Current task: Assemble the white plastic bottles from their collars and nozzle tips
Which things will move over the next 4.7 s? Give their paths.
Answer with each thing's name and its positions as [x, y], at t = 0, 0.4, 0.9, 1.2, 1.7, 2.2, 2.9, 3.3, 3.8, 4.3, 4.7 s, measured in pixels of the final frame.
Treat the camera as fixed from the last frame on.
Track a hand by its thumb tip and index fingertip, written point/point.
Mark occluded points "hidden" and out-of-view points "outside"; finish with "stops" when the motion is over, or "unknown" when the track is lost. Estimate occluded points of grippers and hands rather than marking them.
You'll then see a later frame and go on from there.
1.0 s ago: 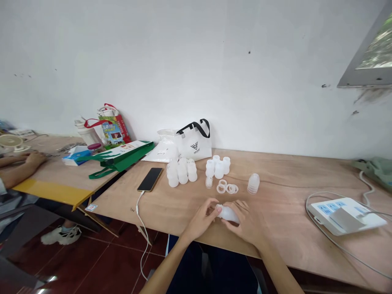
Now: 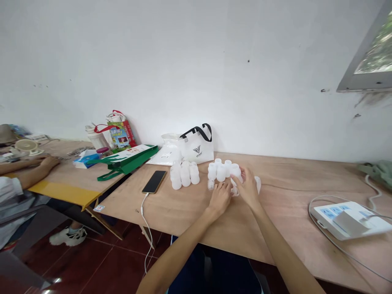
white plastic bottle: [176, 179] [176, 179] [176, 179] [176, 179] [176, 179] [176, 175] [230, 212] [227, 215] [229, 212] [268, 205] [289, 205]
white plastic collar ring: [219, 197] [222, 193] [225, 187] [224, 187] [223, 191] stops
white plastic collar ring: hidden hidden hidden hidden hidden hidden [221, 203] [218, 208] [221, 205] [266, 192] [290, 190]
clear dome cap: hidden hidden hidden hidden hidden [176, 166] [217, 200] [214, 206] [218, 202] [241, 184] [258, 178]
translucent nozzle tip: hidden hidden hidden hidden hidden hidden hidden hidden hidden [264, 186] [290, 181]
left hand: [231, 193]/[233, 189] [231, 195]/[232, 191] [229, 197]/[229, 194] [226, 202]/[227, 201] [207, 191]/[207, 188] [178, 176]/[172, 168] [225, 211]/[216, 192] [221, 205]/[217, 203] [221, 207]/[220, 200] [241, 185]/[238, 178] [261, 186]/[259, 174]
right hand: [233, 174]/[236, 168] [230, 173]/[232, 168] [232, 174]/[234, 164] [234, 183]/[229, 175] [236, 198]/[228, 191] [239, 207]/[236, 197] [225, 217]/[224, 201] [221, 219]/[222, 214] [224, 215]/[223, 204] [260, 197]/[259, 195] [283, 194]/[280, 192]

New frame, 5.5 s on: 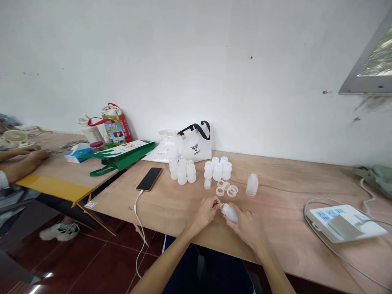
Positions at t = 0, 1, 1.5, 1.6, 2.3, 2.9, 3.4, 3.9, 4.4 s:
white plastic bottle: [231, 214] [248, 215] [245, 215] [246, 215] [236, 219] [226, 208] [232, 198] [272, 168] [239, 168]
white plastic collar ring: [225, 208] [239, 202] [236, 204] [236, 204] [226, 207] [217, 206] [218, 191] [218, 191] [224, 193]
translucent nozzle tip: [220, 205] [210, 167] [208, 173] stops
left hand: [223, 204]/[221, 210] [208, 165]/[208, 169] [206, 177]/[207, 178] [206, 178]/[207, 179] [228, 215]/[230, 199] [221, 195]/[217, 213] [223, 190]/[226, 190] [220, 195]/[216, 188] [222, 198]/[228, 195]
right hand: [227, 216]/[228, 210] [237, 207]/[238, 211] [235, 209]/[236, 210] [235, 209]/[236, 211] [231, 212]/[230, 206] [240, 213]/[226, 207] [243, 202]/[233, 196] [264, 170]/[277, 162] [241, 171]/[241, 168]

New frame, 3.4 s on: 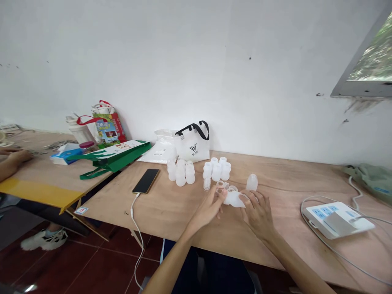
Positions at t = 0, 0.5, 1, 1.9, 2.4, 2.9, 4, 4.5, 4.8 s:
white plastic bottle: [236, 199] [276, 169] [240, 168] [236, 168] stops
white plastic bottle: [181, 176] [181, 176] [181, 176] [181, 172] [227, 215] [224, 221] [226, 217] [253, 208] [276, 203]
white plastic collar ring: hidden hidden hidden hidden [217, 206] [215, 216] [218, 211] [246, 197] [273, 190]
clear dome cap: hidden hidden hidden [181, 163] [211, 202] [210, 212] [211, 207] [223, 199] [244, 177]
translucent nozzle tip: hidden hidden hidden hidden hidden hidden hidden [243, 191] [271, 183]
left hand: [227, 192]/[229, 191] [222, 196]/[218, 189] [223, 198]/[229, 196] [183, 170]/[176, 161] [219, 212]/[212, 197] [216, 205]/[213, 202] [215, 207]/[217, 202] [225, 202]/[226, 197] [245, 180]/[247, 169]
right hand: [245, 202]/[236, 197] [266, 170]/[279, 162] [241, 171]/[241, 168] [271, 184]/[268, 179] [225, 219]/[223, 204] [221, 228]/[220, 219] [222, 220]/[222, 216] [247, 204]/[247, 197] [273, 197]/[271, 191]

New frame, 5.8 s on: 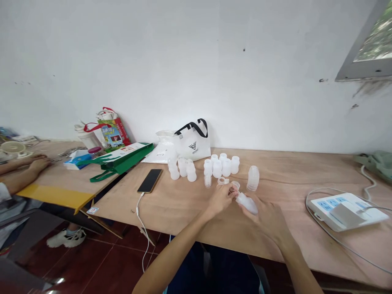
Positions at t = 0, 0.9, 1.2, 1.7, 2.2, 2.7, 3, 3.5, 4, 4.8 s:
translucent nozzle tip: [236, 194] [208, 166] [209, 169] [208, 168] [208, 169] [209, 170] [208, 172] stops
left hand: [239, 193]/[239, 196] [204, 170]/[208, 171] [204, 172]/[209, 174] [201, 169]/[207, 169] unknown

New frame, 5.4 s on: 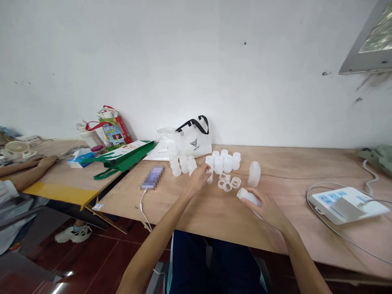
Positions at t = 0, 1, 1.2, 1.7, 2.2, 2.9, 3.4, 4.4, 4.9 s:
white plastic bottle: [249, 200] [252, 192] [255, 192] [266, 159] [238, 162] stops
white plastic bottle: [192, 166] [192, 166] [192, 166] [192, 166] [192, 166] [192, 166] [193, 167] [233, 215] [231, 207]
white plastic collar ring: [242, 194] [226, 179] [229, 187] [229, 191] stops
clear dome cap: hidden hidden hidden hidden hidden hidden [191, 159] [217, 198] [216, 199]
left hand: [210, 174]/[211, 170] [228, 183]/[227, 176] [226, 185]/[233, 178] [226, 198]/[230, 197] [227, 210]/[229, 205] [224, 201]/[226, 193] [189, 166]/[184, 156] [219, 205]/[220, 190] [218, 200]/[220, 195]
right hand: [244, 198]/[243, 193] [246, 192]/[248, 184] [256, 188]/[255, 181] [269, 162]/[275, 149] [242, 163]/[241, 156] [242, 157]/[240, 154] [239, 194]/[236, 194] [227, 204]/[222, 205] [223, 210]/[221, 203]

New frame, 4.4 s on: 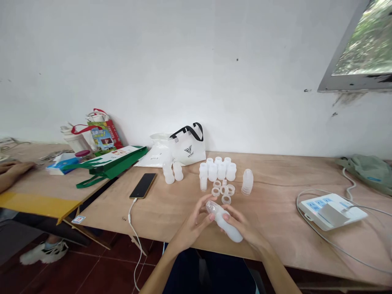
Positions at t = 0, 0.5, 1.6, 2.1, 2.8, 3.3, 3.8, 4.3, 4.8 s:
white plastic bottle: [228, 225] [225, 217] [257, 203] [256, 214] [291, 199] [265, 203] [241, 218] [251, 212] [252, 210]
clear dome cap: [211, 207] [210, 208] [244, 190] [240, 188] [251, 169] stops
translucent nozzle tip: hidden hidden hidden hidden [288, 177] [253, 190] [220, 193] [202, 168] [205, 171]
left hand: [213, 214]/[215, 199] [213, 209]/[214, 204] [253, 192]/[250, 184] [249, 187]/[245, 184] [255, 171]/[256, 164] [256, 187]/[255, 185] [225, 193]/[222, 196] [200, 167]/[200, 167] [201, 170]/[203, 171]
right hand: [221, 213]/[216, 215] [218, 220]/[215, 212] [249, 204]/[247, 195] [247, 202]/[241, 201] [286, 191]/[287, 188] [260, 201]/[257, 196] [230, 213]/[228, 205] [243, 205]/[241, 200] [245, 203]/[242, 199]

